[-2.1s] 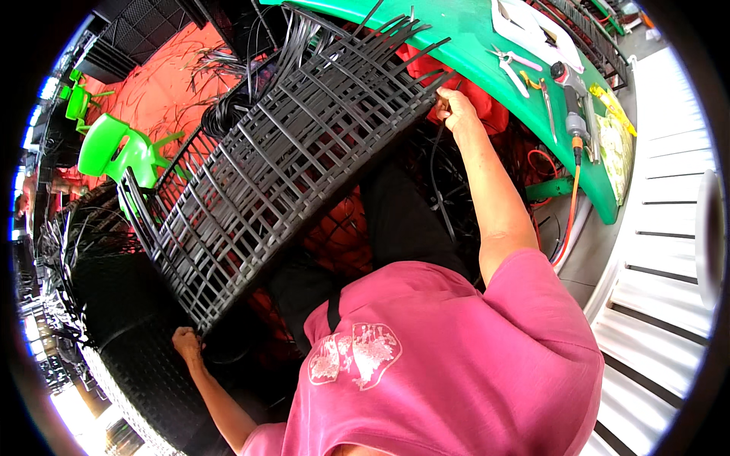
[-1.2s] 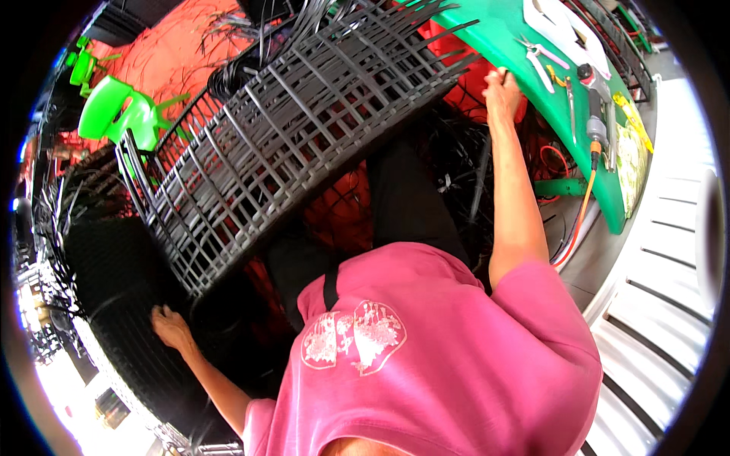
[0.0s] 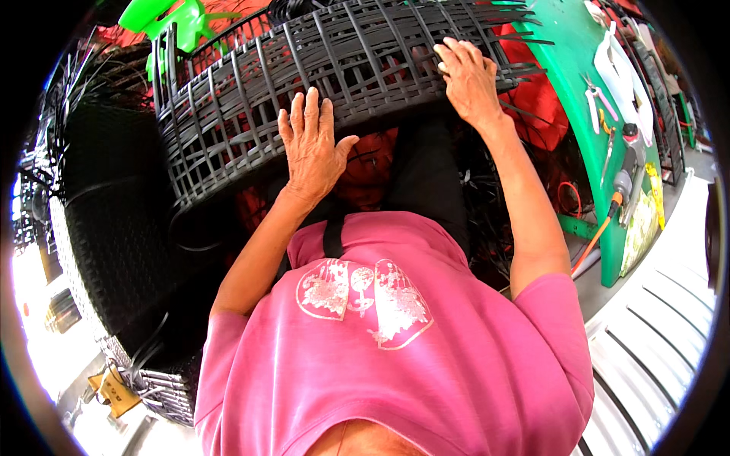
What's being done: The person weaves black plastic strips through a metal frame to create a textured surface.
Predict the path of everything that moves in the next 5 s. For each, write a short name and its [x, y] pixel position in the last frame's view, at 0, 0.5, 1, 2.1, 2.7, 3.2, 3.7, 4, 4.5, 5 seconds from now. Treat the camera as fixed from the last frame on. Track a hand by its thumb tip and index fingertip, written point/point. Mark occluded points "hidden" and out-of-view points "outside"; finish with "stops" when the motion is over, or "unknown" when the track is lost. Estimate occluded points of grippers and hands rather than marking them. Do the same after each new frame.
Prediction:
black plastic weaving strip: [519, 111] [519, 106] [498, 110] hidden [426, 124] [419, 125] [401, 130] [396, 132] [389, 139] [381, 146]
left hand: [351, 137]/[329, 102] [343, 138]/[316, 102] [330, 144]/[314, 117] [319, 147]/[299, 121] [285, 157]/[252, 129] [275, 171]/[248, 144] [258, 178]/[233, 152] [242, 182]/[207, 156] [220, 190]/[190, 168] [275, 178]/[269, 191]
right hand: [444, 68]/[440, 47] [452, 65]/[446, 41] [427, 84]/[416, 65] [363, 122]/[339, 105] [352, 128]/[326, 109] [349, 132]/[321, 113] [334, 135]/[307, 119] [324, 136]/[294, 122] [292, 150]/[269, 138] [303, 176]/[279, 144]

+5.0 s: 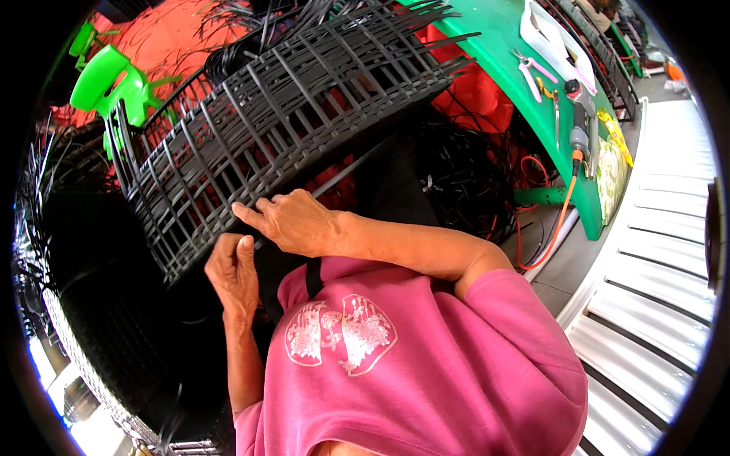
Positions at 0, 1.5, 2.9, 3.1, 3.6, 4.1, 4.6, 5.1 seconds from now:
black plastic weaving strip: [336, 179] [422, 58] [419, 49] [412, 44] [404, 35] [431, 61] [387, 89] [386, 83]
left hand: [246, 235]/[244, 248] [395, 111]/[371, 65] [388, 117]/[377, 88] [384, 117]/[369, 88] [369, 115]/[340, 84] [362, 112]/[360, 94] [334, 135]/[331, 122] [336, 139]/[331, 123]
right hand: [273, 226]/[243, 202] [433, 60]/[421, 50] [424, 53]/[433, 54] [418, 49]/[427, 51] [413, 46]/[417, 43] [426, 63]/[426, 60] [394, 88]/[388, 89] [396, 86]/[387, 83]

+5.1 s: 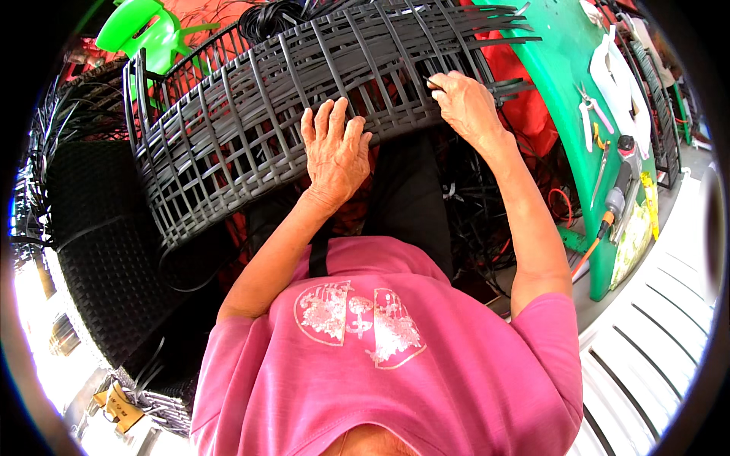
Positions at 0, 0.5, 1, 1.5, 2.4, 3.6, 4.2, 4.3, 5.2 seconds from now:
black plastic weaving strip: [433, 84] [405, 69] [491, 124] [494, 133] [500, 147] [502, 112] [501, 68] [499, 71] [474, 89]
left hand: [363, 135]/[361, 118] [370, 133]/[351, 99] [365, 133]/[354, 108] [366, 134]/[357, 112] unknown
right hand: [443, 91]/[434, 85] [423, 76]/[408, 59] [428, 93]/[421, 77] [428, 100]/[425, 84] [437, 116]/[434, 95] [513, 117]/[516, 124] [517, 70]/[522, 79] [515, 73]/[520, 83] [482, 85]/[491, 92]

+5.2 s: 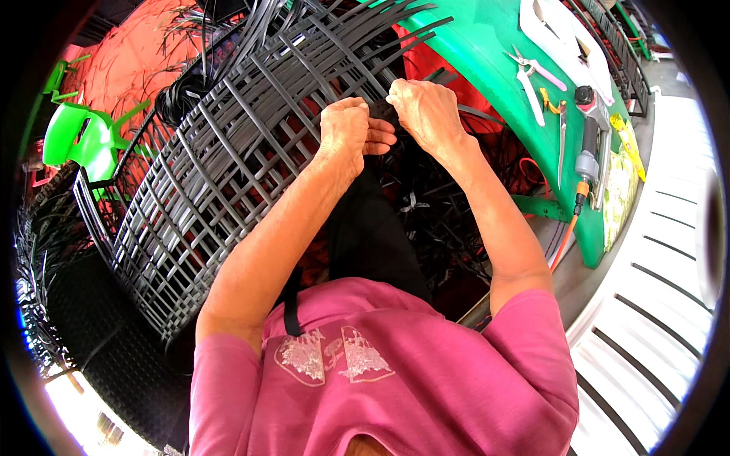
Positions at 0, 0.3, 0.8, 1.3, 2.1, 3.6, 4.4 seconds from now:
black plastic weaving strip: [386, 104] [427, 85] [419, 69] [409, 78] [403, 77] [406, 77] [399, 85]
left hand: [361, 106]/[365, 100] [367, 109]/[361, 103] [392, 75]/[406, 65] [373, 72]/[385, 65] [384, 66]/[379, 63] [377, 73]/[385, 69] [383, 76]/[382, 86]
right hand: [394, 96]/[405, 100] [445, 91]/[450, 96] [440, 69]/[442, 72] [438, 78]/[430, 74] [432, 76]/[425, 75] [437, 82]/[418, 72] [412, 81]/[404, 76]

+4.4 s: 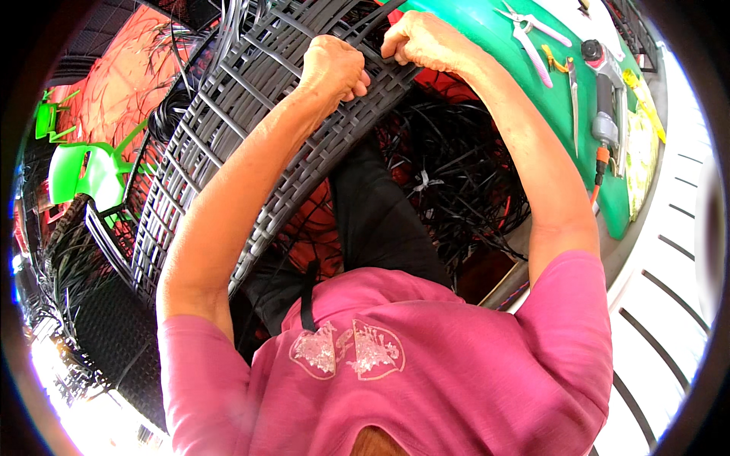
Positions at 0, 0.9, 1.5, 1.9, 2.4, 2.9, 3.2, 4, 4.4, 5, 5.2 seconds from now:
black plastic weaving strip: [384, 62] [358, 36] [353, 82] [335, 153] [340, 97] [322, 144] [305, 128] [302, 148] [275, 165] [274, 192] [265, 211]
left hand: [364, 56]/[366, 67] [329, 54]/[334, 60] [346, 83]/[350, 90] [336, 166]/[343, 170] [325, 116]/[334, 115] [316, 143]/[324, 148] [282, 155]/[296, 152] [294, 156]/[303, 159] [262, 194]/[268, 177] [264, 189]/[274, 193] [252, 218]/[266, 217]
right hand: [397, 56]/[388, 51] [362, 45]/[358, 42] [360, 70]/[374, 68] [342, 146]/[337, 140] [358, 85]/[355, 81] [327, 138]/[317, 131] [317, 129]/[317, 122] [311, 137]/[301, 130] [287, 168]/[284, 157] [280, 180]/[264, 174] [275, 207]/[262, 200]

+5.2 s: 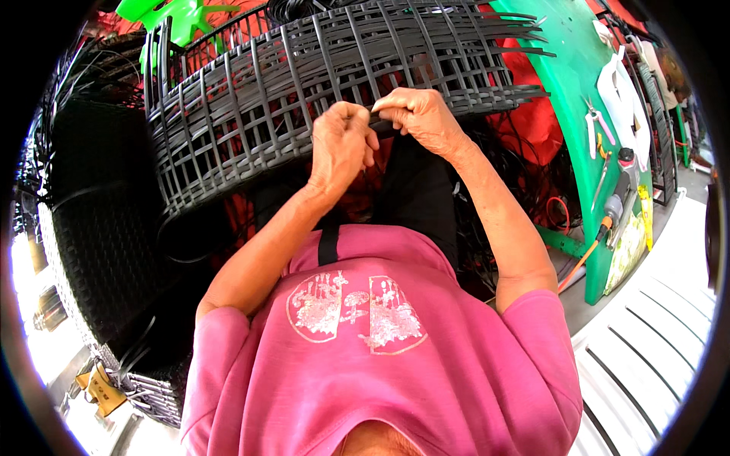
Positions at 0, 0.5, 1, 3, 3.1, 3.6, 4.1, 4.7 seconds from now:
black plastic weaving strip: [374, 114] [363, 106] [339, 106] [335, 98] [335, 102] [322, 96] [297, 120] [271, 123]
left hand: [365, 109]/[371, 119] [347, 101]/[351, 112] [321, 114]/[325, 112] [327, 115]/[324, 113] [326, 119]/[323, 116] [264, 132]/[268, 124] [288, 123]/[289, 116] [261, 138]/[263, 126]
right hand: [383, 117]/[373, 106] [375, 100]/[372, 91] [350, 106]/[351, 102] [344, 105]/[346, 86] [335, 109]/[334, 91] [331, 100]/[326, 96] [304, 115]/[300, 110] [281, 123]/[281, 121]

